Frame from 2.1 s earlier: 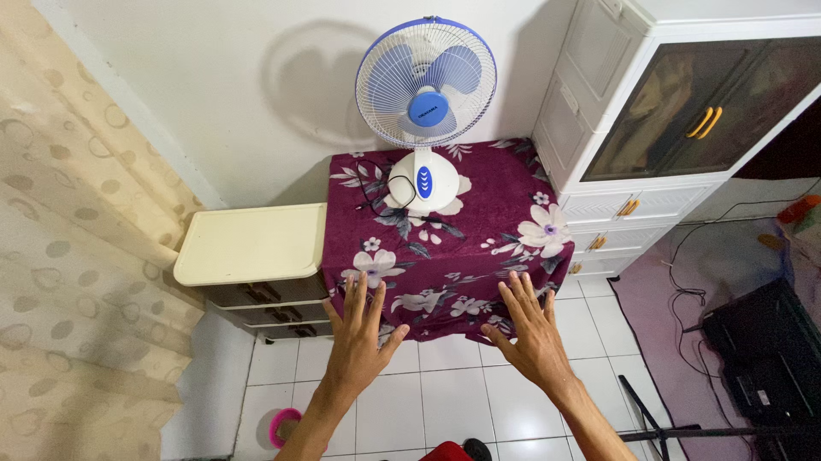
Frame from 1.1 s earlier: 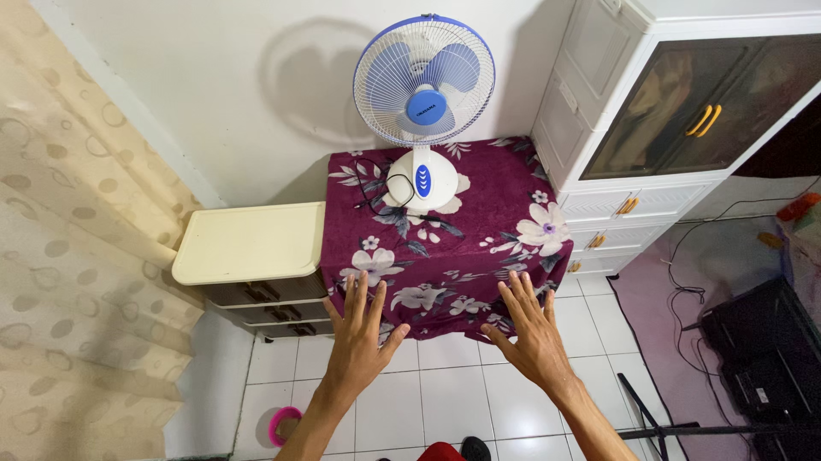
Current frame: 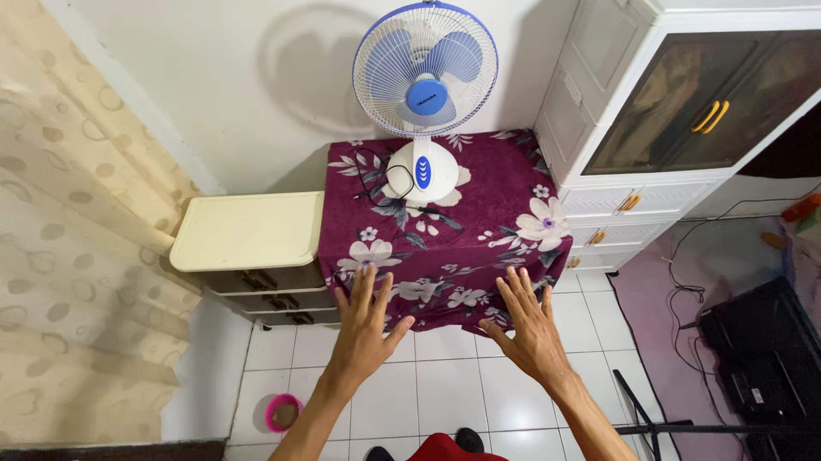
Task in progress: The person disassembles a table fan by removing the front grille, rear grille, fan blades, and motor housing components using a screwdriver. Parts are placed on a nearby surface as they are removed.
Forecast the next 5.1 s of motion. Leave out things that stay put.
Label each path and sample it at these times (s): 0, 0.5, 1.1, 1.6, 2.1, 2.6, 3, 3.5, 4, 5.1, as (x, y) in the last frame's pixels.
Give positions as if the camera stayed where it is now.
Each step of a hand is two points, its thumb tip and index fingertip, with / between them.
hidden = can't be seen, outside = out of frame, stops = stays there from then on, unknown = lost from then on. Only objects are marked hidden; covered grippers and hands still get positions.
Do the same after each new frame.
black-handled screwdriver: (434, 213) (434, 213) (434, 213) (434, 213) (434, 213) (428, 196) (455, 155) (481, 60) (450, 27) (447, 38)
left hand: (413, 321)/(388, 275) (452, 307)/(435, 277) (432, 262)/(420, 246) (408, 216)/(405, 207) (410, 218)/(414, 207) (417, 193)/(420, 184) (446, 152)/(450, 145) (421, 39)/(416, 23) (405, 22)/(404, 17) (410, 25)/(409, 21)
right hand: (481, 325)/(499, 279) (501, 316)/(508, 279) (482, 270)/(483, 253) (441, 228)/(442, 223) (429, 229)/(432, 220) (430, 201)/(437, 195) (455, 156)/(449, 167) (481, 59)/(477, 59) (450, 22)/(448, 26) (449, 25)/(456, 37)

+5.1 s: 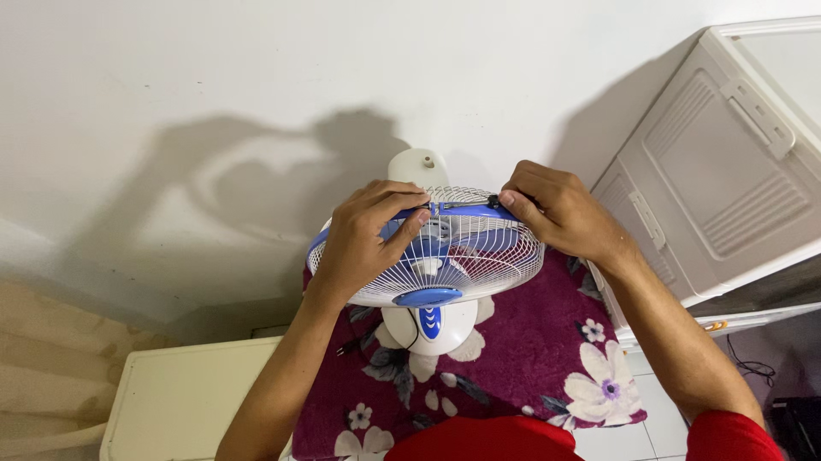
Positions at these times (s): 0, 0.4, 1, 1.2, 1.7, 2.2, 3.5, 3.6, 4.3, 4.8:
right hand: (501, 197)/(510, 207) (501, 209)/(500, 198) (495, 211)/(502, 190) (497, 212)/(497, 180) (499, 213)/(501, 175) (496, 218)/(502, 190) (495, 214)/(500, 191) (496, 215)/(503, 194) (494, 205)/(495, 193) (496, 214)/(507, 192)

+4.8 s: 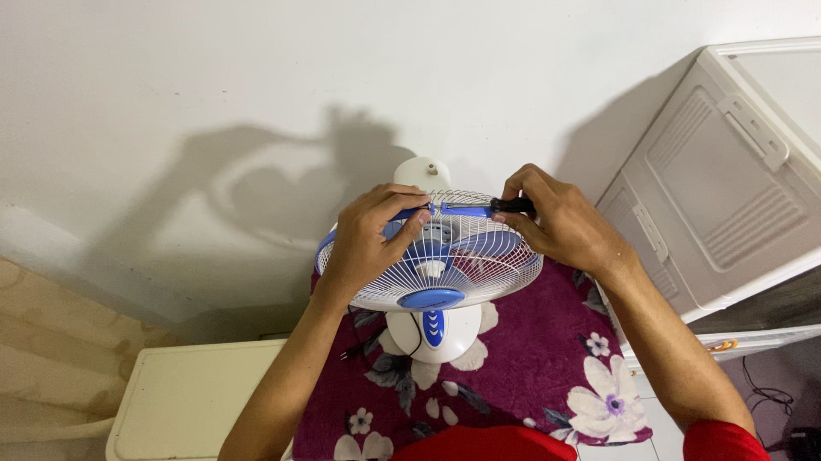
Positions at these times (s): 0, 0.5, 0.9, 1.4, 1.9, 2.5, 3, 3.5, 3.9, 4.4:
black-handled screwdriver: (496, 205) (496, 203) (495, 205) (524, 220) (512, 257) (495, 339) (483, 371) (468, 374) (461, 368) (467, 380)
left hand: (430, 215)/(428, 201) (428, 213)/(426, 201) (426, 213)/(424, 199) (422, 213)/(417, 194) (426, 261)/(397, 221) (452, 346)/(442, 308) (457, 374)/(455, 365) (443, 375)/(441, 370) (439, 375)/(439, 369) (418, 343)/(408, 327)
right hand: (496, 216)/(507, 196) (497, 209)/(498, 188) (492, 218)/(501, 199) (500, 228)/(512, 205) (475, 267)/(501, 228) (503, 349)/(498, 335) (494, 379)/(492, 364) (480, 376)/(480, 363) (477, 373)/(477, 360) (492, 335)/(501, 315)

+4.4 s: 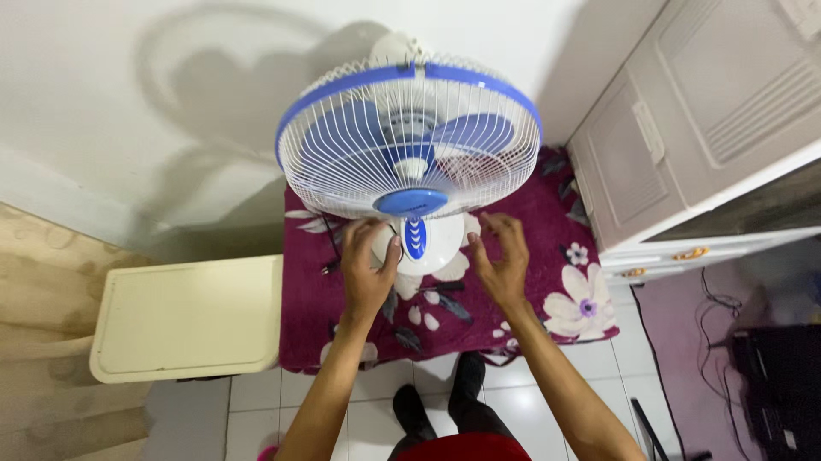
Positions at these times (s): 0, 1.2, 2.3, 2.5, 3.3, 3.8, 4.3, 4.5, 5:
white wire front grille with blue hub: (410, 196) (427, 191) (415, 177) (416, 180) (421, 194) (447, 244) (472, 268) (468, 298) (403, 319)
left hand: (396, 241)/(385, 225) (389, 159)/(355, 128) (377, 80)/(373, 74) (377, 78)/(371, 71) (403, 168)/(373, 121) (454, 228)/(421, 182) (465, 283)/(427, 247) (459, 319)/(414, 291) (346, 351)/(298, 323)
right hand: (472, 237)/(483, 216) (431, 166)/(444, 107) (439, 110)/(448, 105) (441, 117)/(448, 117) (454, 149)/(461, 152) (496, 206)/(509, 222) (561, 208)/(555, 230) (533, 266)/(517, 268) (494, 321)/(497, 294)

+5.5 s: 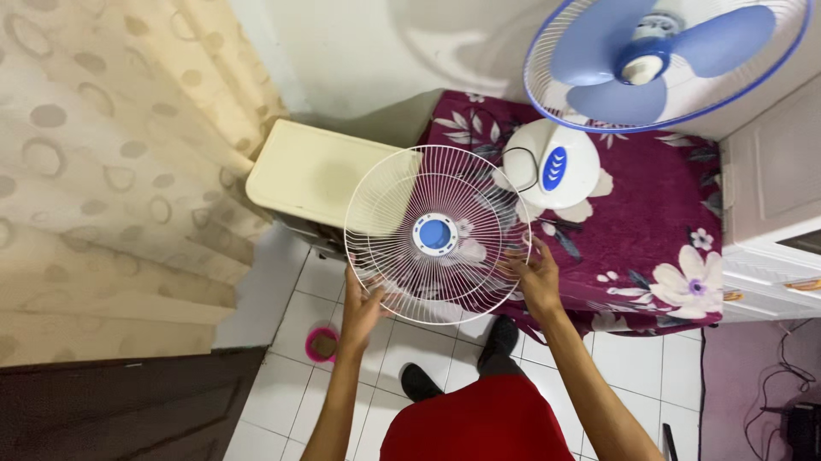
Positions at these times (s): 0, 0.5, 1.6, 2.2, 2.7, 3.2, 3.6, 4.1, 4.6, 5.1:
white wire front grille with blue hub: (435, 234) (353, 199) (329, 166) stops
blue plastic rim ring: (667, 49) (667, 49) (667, 49) (667, 49) (667, 49) (667, 49) (615, 36) (608, 44) (608, 46) (595, 82)
left hand: (380, 291)/(353, 262) (304, 255)/(281, 231) (292, 209)/(275, 195) (297, 183)/(286, 165) (359, 145)/(350, 115) (515, 59)/(509, 24) outside outside outside (560, 16)/outside
right hand: (513, 262)/(526, 236) (425, 232)/(433, 205) (381, 191)/(390, 174) (385, 179)/(394, 160) (408, 163)/(419, 135) (608, 114)/(623, 95) (722, 34)/(751, 7) (719, 40)/(727, 30) (720, 44)/(731, 42) (721, 50)/(734, 50)

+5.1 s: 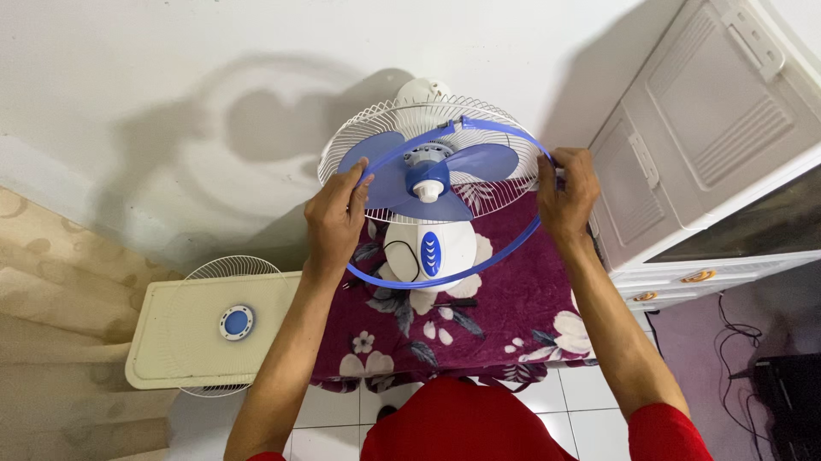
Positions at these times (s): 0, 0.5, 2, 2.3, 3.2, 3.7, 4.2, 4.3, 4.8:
blue plastic rim ring: (443, 205) (416, 233) (291, 290) (251, 314) (248, 307) (236, 303) (231, 308) (232, 308) (214, 317)
left hand: (369, 180)/(366, 158) (317, 194)/(319, 179) (230, 405)/(225, 389) (183, 419)/(180, 401) (199, 367)/(193, 363) (189, 359)/(180, 352) (201, 357)/(176, 353) (202, 358)/(181, 353) (214, 360)/(193, 341)
right hand: (540, 156)/(550, 156) (514, 255)/(520, 236) (385, 297)/(388, 273) (335, 327)/(345, 299) (306, 314)/(312, 309) (301, 307)/(302, 306) (297, 314)/(300, 303) (295, 319)/(299, 307) (282, 340)/(284, 318)

